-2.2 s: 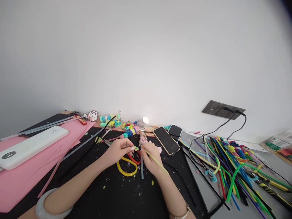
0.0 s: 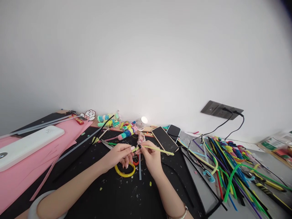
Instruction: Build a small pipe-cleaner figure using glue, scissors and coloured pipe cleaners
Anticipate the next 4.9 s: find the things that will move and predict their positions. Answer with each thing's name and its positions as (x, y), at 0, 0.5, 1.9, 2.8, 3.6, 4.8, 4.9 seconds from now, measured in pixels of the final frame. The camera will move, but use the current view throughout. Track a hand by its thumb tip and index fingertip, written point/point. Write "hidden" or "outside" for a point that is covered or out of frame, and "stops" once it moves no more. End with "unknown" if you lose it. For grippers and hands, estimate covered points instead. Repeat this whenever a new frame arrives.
left hand: (136, 147)/(132, 156) (137, 150)/(131, 158) (135, 146)/(132, 157) (136, 153)/(133, 159) (137, 150)/(134, 155) (135, 153)/(133, 159) (134, 153)/(133, 159)

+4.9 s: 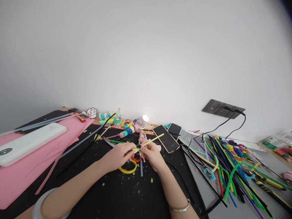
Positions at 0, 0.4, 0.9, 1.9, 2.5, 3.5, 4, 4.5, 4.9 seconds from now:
left hand: (136, 150)/(135, 156) (136, 152)/(137, 156) (137, 150)/(136, 152) (136, 149)/(135, 157) (138, 150)/(133, 156) (135, 149)/(134, 154) (137, 144)/(136, 145) (136, 143)/(136, 141) (134, 141)/(134, 140)
right hand: (138, 145)/(142, 149) (139, 145)/(143, 150) (141, 143)/(142, 146) (137, 147)/(141, 148) (136, 147)/(139, 149) (139, 145)/(141, 146) (140, 144)/(142, 145) (140, 147)/(140, 146) (150, 147)/(147, 135)

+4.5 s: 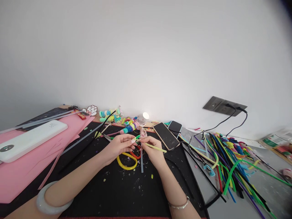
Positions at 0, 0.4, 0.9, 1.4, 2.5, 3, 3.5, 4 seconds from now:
yellow and green pipe-cleaner piece: (141, 142) (139, 140) (138, 146) (134, 141) stops
pink hot glue gun: (144, 134) (144, 134) (152, 134) hidden (147, 138) stops
left hand: (136, 140)/(136, 139) (134, 138)/(134, 137) (134, 141)/(134, 141) (130, 137)/(129, 137) stops
right hand: (141, 144)/(140, 143) (151, 144)/(148, 132) (157, 141)/(156, 132) unknown

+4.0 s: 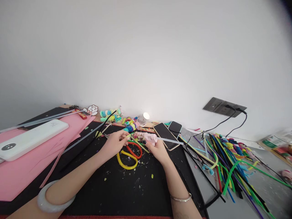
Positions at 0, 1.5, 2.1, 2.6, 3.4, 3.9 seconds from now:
yellow and green pipe-cleaner piece: (134, 139) (138, 148) (138, 143) (140, 144) (141, 149) (141, 149)
left hand: (131, 137)/(130, 137) (136, 145)/(136, 145) (135, 142)/(134, 142) (135, 145)/(136, 146) (135, 150)/(139, 153) (136, 150)/(140, 153)
right hand: (144, 142)/(142, 136) (150, 145)/(148, 134) (142, 145)/(140, 148) (143, 142)/(142, 148) (143, 140)/(146, 148) (143, 140)/(147, 147)

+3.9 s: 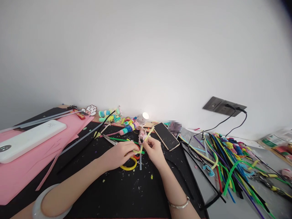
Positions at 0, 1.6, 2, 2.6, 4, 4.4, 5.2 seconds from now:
left hand: (135, 151)/(139, 154) (134, 149)/(139, 151) (137, 148)/(140, 144) (137, 145)/(134, 153) (135, 146)/(138, 151) (138, 148)/(137, 155) (135, 149)/(139, 153)

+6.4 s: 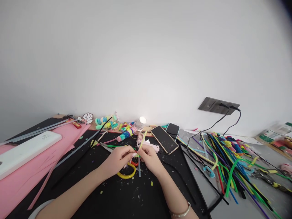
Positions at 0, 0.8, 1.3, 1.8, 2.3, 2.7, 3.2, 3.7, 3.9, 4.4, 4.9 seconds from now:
yellow and green pipe-cleaner piece: (138, 152) (137, 153) (136, 151) (132, 148) (130, 149) (127, 146) stops
left hand: (135, 153)/(132, 160) (137, 156)/(134, 158) (133, 153)/(129, 158) (129, 146)/(129, 149) (128, 145)/(127, 148) (124, 141)/(124, 143) (124, 141)/(125, 142) (124, 141)/(125, 142) (124, 141)/(125, 143) (125, 142)/(125, 144) (127, 142)/(125, 144)
right hand: (136, 148)/(140, 156) (136, 150)/(139, 155) (136, 151)/(137, 157) (144, 149)/(141, 146) (149, 146)/(148, 139) (143, 146)/(142, 140) (140, 148)/(139, 141) (141, 148)/(139, 141) (141, 147)/(139, 140) (143, 146)/(141, 140) (145, 150)/(143, 137)

